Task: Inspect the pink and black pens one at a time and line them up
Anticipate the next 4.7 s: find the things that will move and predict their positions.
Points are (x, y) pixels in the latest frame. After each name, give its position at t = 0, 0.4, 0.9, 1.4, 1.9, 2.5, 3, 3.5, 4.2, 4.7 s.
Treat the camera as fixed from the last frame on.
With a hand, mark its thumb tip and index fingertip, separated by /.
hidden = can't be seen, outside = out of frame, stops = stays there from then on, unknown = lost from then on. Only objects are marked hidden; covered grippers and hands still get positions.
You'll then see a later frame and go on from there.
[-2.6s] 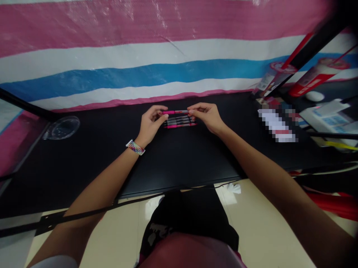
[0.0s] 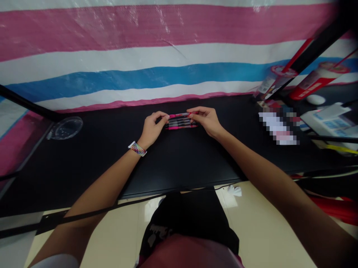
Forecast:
pink pen: (180, 115) (178, 113) (181, 111) (181, 111) (181, 112) (181, 111) (180, 116) (180, 118) (182, 119) (178, 123)
left hand: (169, 116)/(169, 120) (169, 115)/(169, 115) (170, 115)/(170, 115) (170, 115)/(169, 114) (171, 116)/(170, 114) (171, 115)/(170, 113) (168, 116)/(170, 114) (166, 118)/(170, 116) (168, 114)/(173, 111) (157, 116)/(166, 114)
right hand: (188, 116)/(187, 111) (194, 111)/(184, 107) (198, 106)/(184, 107) (199, 105)/(186, 104) (198, 106)/(187, 106) (197, 105)/(186, 106) (191, 116)/(185, 116) (191, 120)/(183, 119) (192, 114)/(187, 106) (186, 125)/(182, 124)

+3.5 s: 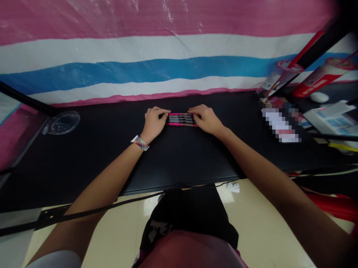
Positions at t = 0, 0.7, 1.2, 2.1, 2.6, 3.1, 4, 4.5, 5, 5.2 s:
pink pen: (182, 124) (185, 125) (181, 129) (182, 135) (184, 120) (184, 116) (181, 110) (181, 110) (181, 105) (182, 105)
left hand: (167, 114)/(171, 112) (169, 110)/(174, 106) (158, 111)/(167, 110) (177, 119)/(178, 121) (180, 122)/(179, 123) (174, 113)/(171, 127) (171, 109)/(167, 111) (164, 104)/(162, 121) (163, 107)/(164, 106) (164, 108)/(165, 106)
right hand: (193, 117)/(185, 115) (194, 110)/(189, 102) (188, 121)/(184, 120) (182, 137)/(181, 136) (185, 122)/(185, 121) (188, 116)/(188, 112) (191, 111)/(190, 107) (192, 111)/(190, 107) (199, 104)/(198, 102) (200, 104)/(200, 102)

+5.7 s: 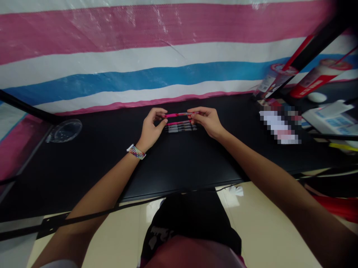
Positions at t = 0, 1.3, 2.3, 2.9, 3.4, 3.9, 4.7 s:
right hand: (189, 116)/(187, 112) (187, 117)/(185, 113) (198, 107)/(185, 106) (201, 104)/(186, 104) (201, 104)/(186, 103) (202, 105)/(191, 107) (191, 109)/(189, 109)

